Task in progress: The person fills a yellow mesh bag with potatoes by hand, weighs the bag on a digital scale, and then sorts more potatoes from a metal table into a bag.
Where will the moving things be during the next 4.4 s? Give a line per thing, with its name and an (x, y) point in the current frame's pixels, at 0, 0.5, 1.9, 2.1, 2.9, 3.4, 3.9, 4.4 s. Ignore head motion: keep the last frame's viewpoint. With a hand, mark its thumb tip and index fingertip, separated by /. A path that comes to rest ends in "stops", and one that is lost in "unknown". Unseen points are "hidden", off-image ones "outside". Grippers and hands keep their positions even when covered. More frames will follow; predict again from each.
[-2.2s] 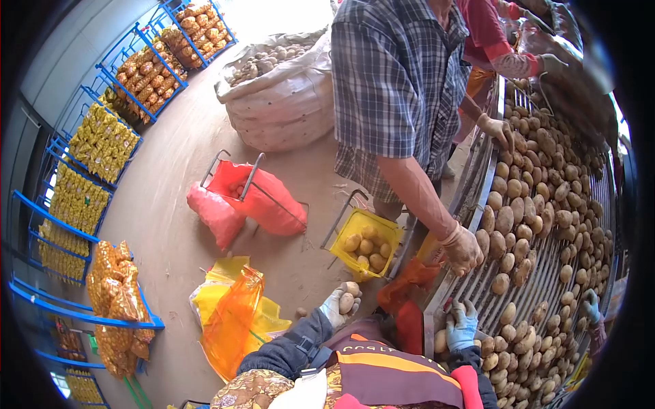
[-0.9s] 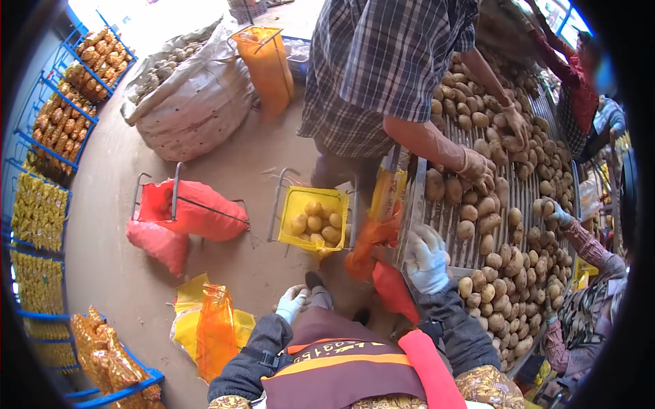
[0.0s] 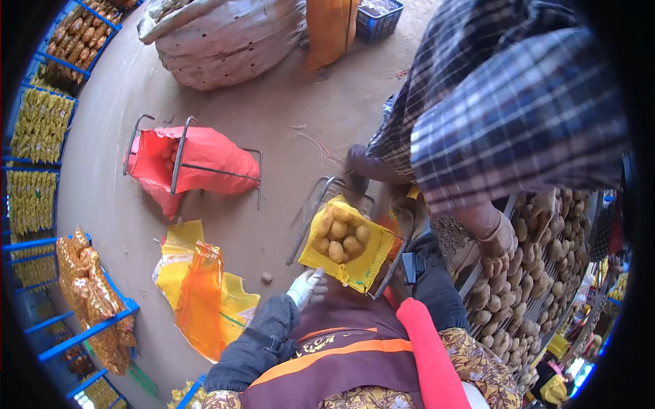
yellow mesh bag of potatoes: (346, 243) (339, 246) (307, 240) (308, 239) (327, 239) (318, 242) (313, 239) (316, 245)
metal bag stand: (346, 233) (335, 237) (299, 231) (305, 231) (314, 215) stops
left hand: (321, 268)/(320, 272) (324, 269)/(325, 281) (306, 272)/(307, 280) (308, 271)/(308, 277) (322, 289)/(322, 292) (309, 281)/(312, 283) (307, 289)/(312, 291) (297, 293)/(301, 298)
right hand: (418, 194)/(404, 193) (414, 196)/(404, 218) (290, 184)/(298, 178) (297, 175)/(302, 170) (356, 219)/(377, 214) (346, 219)/(347, 198) (303, 289)/(287, 263) (362, 201)/(364, 196)

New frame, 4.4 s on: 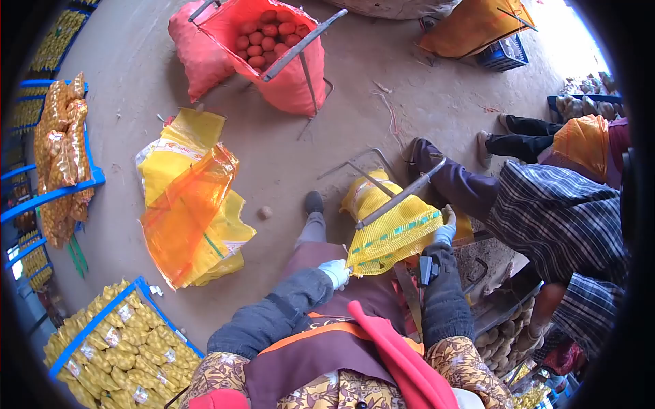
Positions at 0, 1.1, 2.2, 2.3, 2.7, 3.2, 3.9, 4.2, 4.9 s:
yellow mesh bag of potatoes: (387, 227) (311, 312) (233, 388) (233, 390) (235, 394) (237, 404) (233, 401) (230, 403) (236, 406)
left hand: (350, 269)/(348, 274) (290, 331)/(295, 329) (248, 408)/(243, 408) outside outside outside outside outside outside
right hand: (445, 211)/(445, 205) (320, 354)/(328, 349) (209, 398)/(213, 399) (209, 398)/(213, 399) (220, 405)/(221, 404) outside (217, 408)/(219, 408) (215, 408)/outside outside

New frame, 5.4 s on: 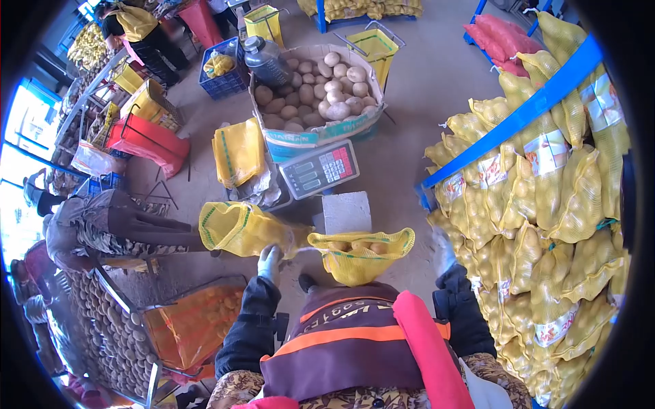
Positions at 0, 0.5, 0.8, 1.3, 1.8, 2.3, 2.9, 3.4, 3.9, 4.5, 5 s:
left hand: (276, 249)/(277, 245) (264, 311)/(268, 311) (267, 317)/(271, 315) outside/(341, 407) outside outside outside (162, 408)/outside (136, 387)/(128, 382) (140, 394)/(134, 388) (128, 400)/(129, 396)
right hand: (433, 238)/(432, 230) (398, 315)/(397, 316) (398, 300)/(400, 296) (381, 286)/(383, 284) (295, 352)/(296, 347) (250, 361)/(245, 349) (212, 341)/(215, 332) (166, 326)/(163, 318) (130, 386)/(122, 379) (130, 385)/(127, 384) (129, 390)/(129, 386)

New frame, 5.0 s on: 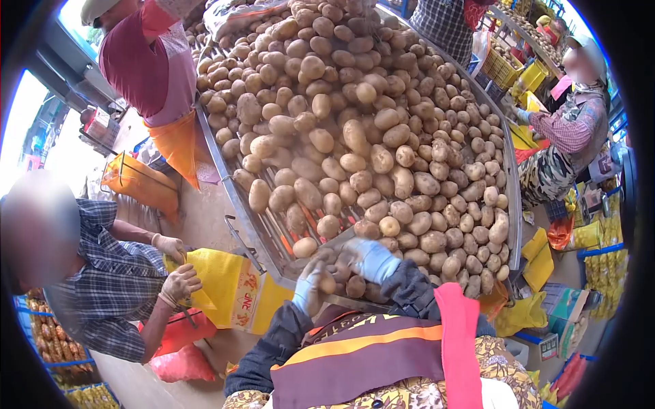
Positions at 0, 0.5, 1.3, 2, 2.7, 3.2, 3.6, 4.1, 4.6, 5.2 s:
pair of potatoes: (326, 280) (308, 250) (309, 252) (321, 225) (333, 250) (320, 279) (225, 283) hidden hidden hidden
small round potato: hidden hidden hidden hidden hidden hidden hidden (280, 276) (316, 258) (357, 236)
left hand: (312, 262)/(324, 258) (306, 261)/(304, 236) (304, 239)/(320, 240) (334, 240)/(315, 212) (312, 234)/(343, 241) (312, 258)/(337, 255) (212, 280)/(223, 274) (266, 258)/(279, 259) (359, 218)/(350, 190) (361, 215)/(364, 211)
right hand: (349, 260)/(347, 248) (328, 267)/(321, 248) (351, 246)/(352, 234) (356, 213)/(353, 205) (337, 247)/(337, 217) (315, 260)/(312, 241) (365, 231)/(360, 231) (347, 263)/(343, 234) (398, 235)/(405, 209) (379, 167)/(385, 146)

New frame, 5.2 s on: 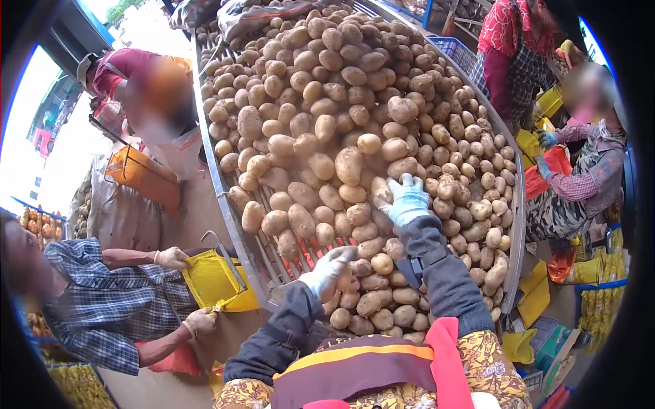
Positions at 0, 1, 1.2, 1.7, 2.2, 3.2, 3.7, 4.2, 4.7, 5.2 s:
small round potato: (345, 276) (245, 360) (244, 370) (125, 357) hidden hidden hidden hidden hidden hidden
large oblong potato: hidden hidden hidden hidden (402, 219) (402, 219) (350, 160) (349, 233) (372, 285) (383, 291)
left hand: (352, 257)/(357, 250) (230, 352)/(241, 352) (231, 366)/(237, 365) (144, 371)/(147, 363) (251, 349)/(256, 349) (360, 314)/(365, 289) (330, 296)/(331, 273) (326, 221)/(357, 220) (368, 263)/(390, 269) (376, 267)/(398, 266)
right hand: (379, 203)/(388, 180) (319, 314)/(313, 301) (318, 312)/(309, 301) (321, 295)/(316, 279) (315, 313)/(317, 301) (392, 279)/(402, 258) (333, 180)/(345, 151) (351, 256)/(367, 225) (393, 254)/(392, 245) (400, 283)/(397, 273)

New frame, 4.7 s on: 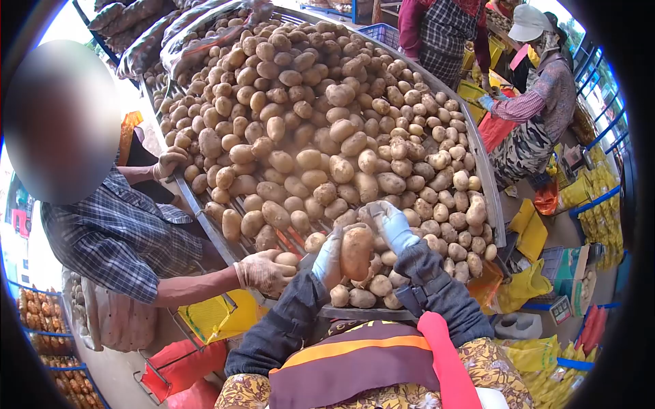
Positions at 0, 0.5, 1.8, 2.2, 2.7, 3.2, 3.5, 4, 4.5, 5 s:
large oblong potato: (356, 252) (367, 252) (366, 259) (360, 246) (346, 273) (198, 312) hidden hidden hidden hidden
left hand: (341, 225)/(364, 227) (348, 225)/(371, 222) (356, 246)/(356, 248) (336, 229)/(342, 223) (328, 252)/(345, 250) (188, 314)/(191, 309) (253, 276)/(233, 263) (275, 190)/(258, 172) (296, 229)/(284, 210) (310, 259)/(298, 235)
right hand: (362, 212)/(360, 208) (371, 227)/(367, 222) (365, 222)/(366, 223) (372, 231)/(364, 228) (355, 236)/(356, 233) (368, 212)/(368, 203) (302, 187)/(301, 163) (282, 177)/(288, 158) (242, 161)/(234, 141) (266, 214)/(257, 201)

